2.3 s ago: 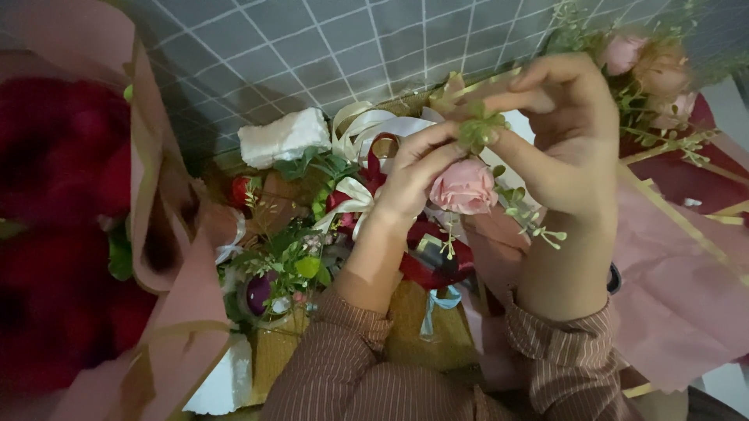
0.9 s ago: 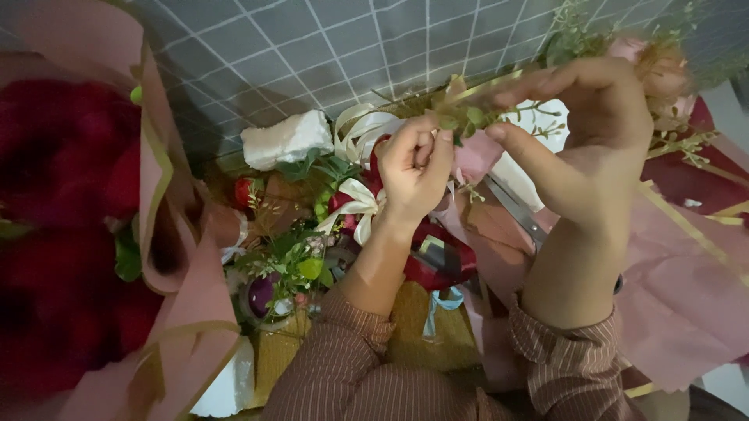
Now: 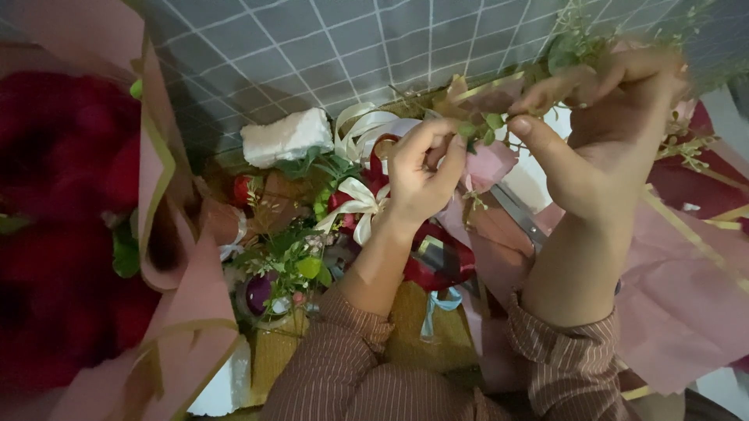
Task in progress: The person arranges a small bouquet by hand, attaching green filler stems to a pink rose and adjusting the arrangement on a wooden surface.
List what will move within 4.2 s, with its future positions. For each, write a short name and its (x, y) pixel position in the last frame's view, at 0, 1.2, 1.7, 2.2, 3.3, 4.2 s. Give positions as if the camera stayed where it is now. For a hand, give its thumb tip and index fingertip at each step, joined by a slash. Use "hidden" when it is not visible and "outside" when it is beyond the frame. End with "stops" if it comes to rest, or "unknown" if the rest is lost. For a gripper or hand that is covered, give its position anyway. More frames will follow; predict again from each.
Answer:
right hand: (515, 113)/(595, 94) (507, 128)/(577, 91) (512, 132)/(560, 92) (493, 134)/(532, 87) (521, 108)/(586, 68) (499, 87)/(585, 89)

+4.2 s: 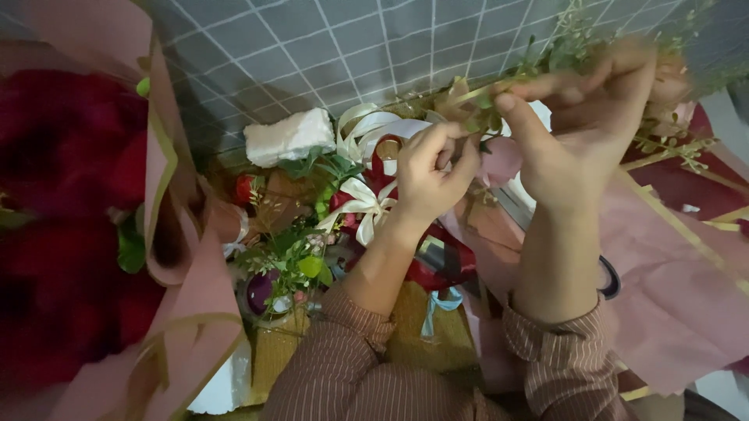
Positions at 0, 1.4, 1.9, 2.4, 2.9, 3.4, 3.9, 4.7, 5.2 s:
pink rose with green filler sprigs: (495, 156) (445, 273) (447, 266) (437, 272) (436, 269) (438, 272) (440, 271) (440, 275) (442, 268)
left hand: (470, 140)/(469, 138) (424, 263)/(422, 258) (424, 261)/(428, 250) (411, 261)/(416, 249) (416, 264)/(419, 252) (416, 263)/(421, 255) stops
right hand: (501, 88)/(586, 90) (430, 227)/(450, 215) (435, 232)/(464, 238) (434, 241)/(438, 229) (425, 231)/(419, 223) (426, 236)/(413, 223) (431, 223)/(427, 243) (422, 247)/(417, 239) (431, 229)/(427, 227)

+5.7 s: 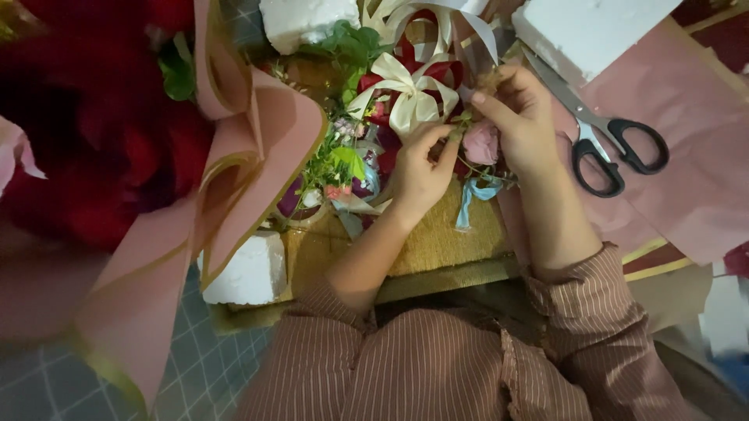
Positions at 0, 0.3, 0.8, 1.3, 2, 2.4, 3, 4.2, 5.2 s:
right hand: (475, 95)/(485, 92) (478, 92)/(483, 90) (472, 95)/(501, 72) (469, 114)/(504, 67) (475, 100)/(502, 86) (477, 102)/(503, 88) (468, 116)/(493, 107) (466, 113)/(498, 106) (481, 100)/(494, 93)

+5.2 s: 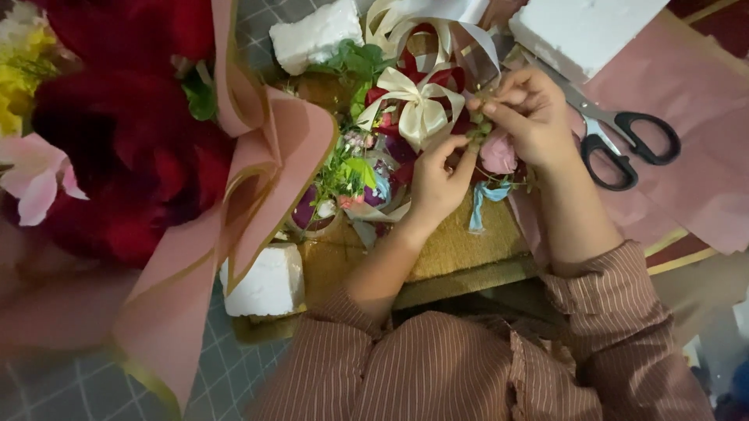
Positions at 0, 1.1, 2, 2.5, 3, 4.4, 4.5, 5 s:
pink rose with green filler sprigs: (496, 151) (496, 153) (494, 151) (494, 148) (494, 150) (492, 143) (474, 151) (448, 140)
left hand: (476, 149)/(474, 145) (476, 150)/(478, 142) (474, 146)/(471, 142) (473, 148)/(474, 142) (471, 148)/(477, 143) (463, 145)/(467, 132) (444, 143)/(454, 137) (421, 140)/(425, 121)
right hand: (486, 104)/(498, 97) (478, 115)/(495, 101) (473, 114)/(504, 100) (481, 108)/(503, 97) (504, 89)/(510, 71) (532, 68)/(528, 69) (545, 61)/(541, 71) (478, 131)/(472, 99)

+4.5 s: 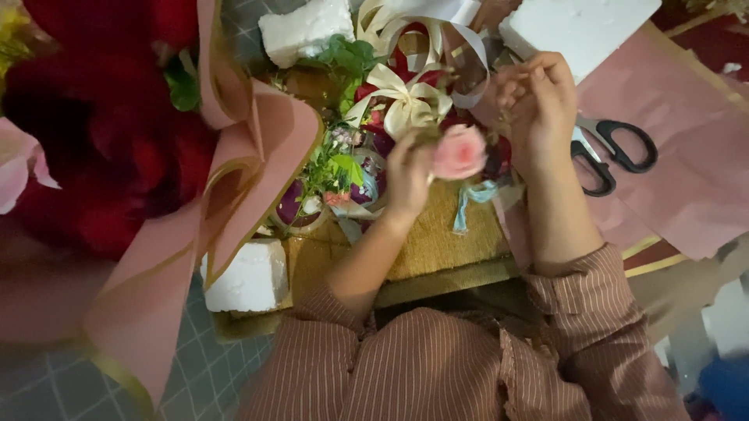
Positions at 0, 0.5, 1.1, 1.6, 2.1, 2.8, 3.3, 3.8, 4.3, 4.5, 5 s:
pink rose with green filler sprigs: (460, 152) (435, 140) (451, 166) (479, 171) (473, 167) (456, 161) stops
left hand: (431, 143)/(441, 137) (408, 140)/(413, 121) (444, 166)/(452, 146) (370, 145)/(454, 163) (459, 147)/(455, 136) (432, 128)/(435, 127) (436, 126)/(437, 124) (434, 131)/(433, 123) (444, 135)/(437, 128) stops
right hand: (530, 66)/(526, 76) (464, 133)/(460, 100) (462, 110)/(461, 96) (475, 108)/(472, 103) (460, 123)/(466, 103) (446, 129)/(450, 115) (438, 130)/(440, 118) (437, 132)/(444, 127) (441, 125)/(446, 126) (440, 126)/(442, 121) (436, 131)/(440, 113)

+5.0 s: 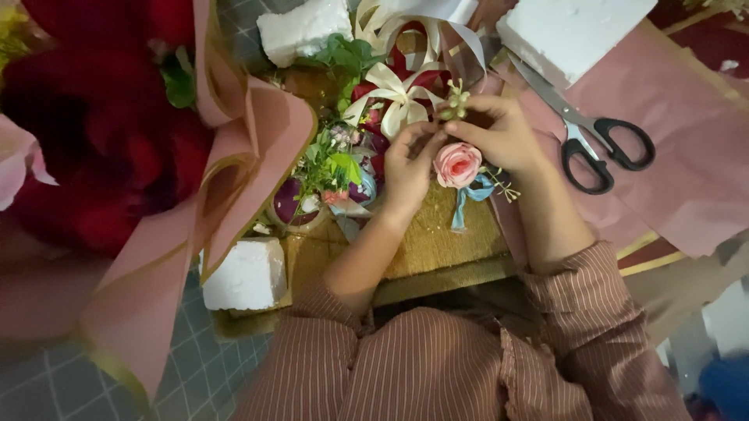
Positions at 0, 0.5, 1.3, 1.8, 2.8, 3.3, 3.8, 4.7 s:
left hand: (445, 134)/(439, 127) (452, 136)/(446, 124) (452, 141)/(441, 126) (454, 140)/(440, 122) (449, 136)/(441, 122) (443, 132)/(436, 110) (449, 131)/(444, 115) (452, 138)/(462, 129)
right hand: (435, 129)/(439, 110) (443, 125)/(454, 124) (442, 129)/(452, 122) (442, 130)/(452, 125) (442, 129)/(448, 119) (456, 123)/(464, 93) (441, 125)/(451, 115) (443, 125)/(456, 126)

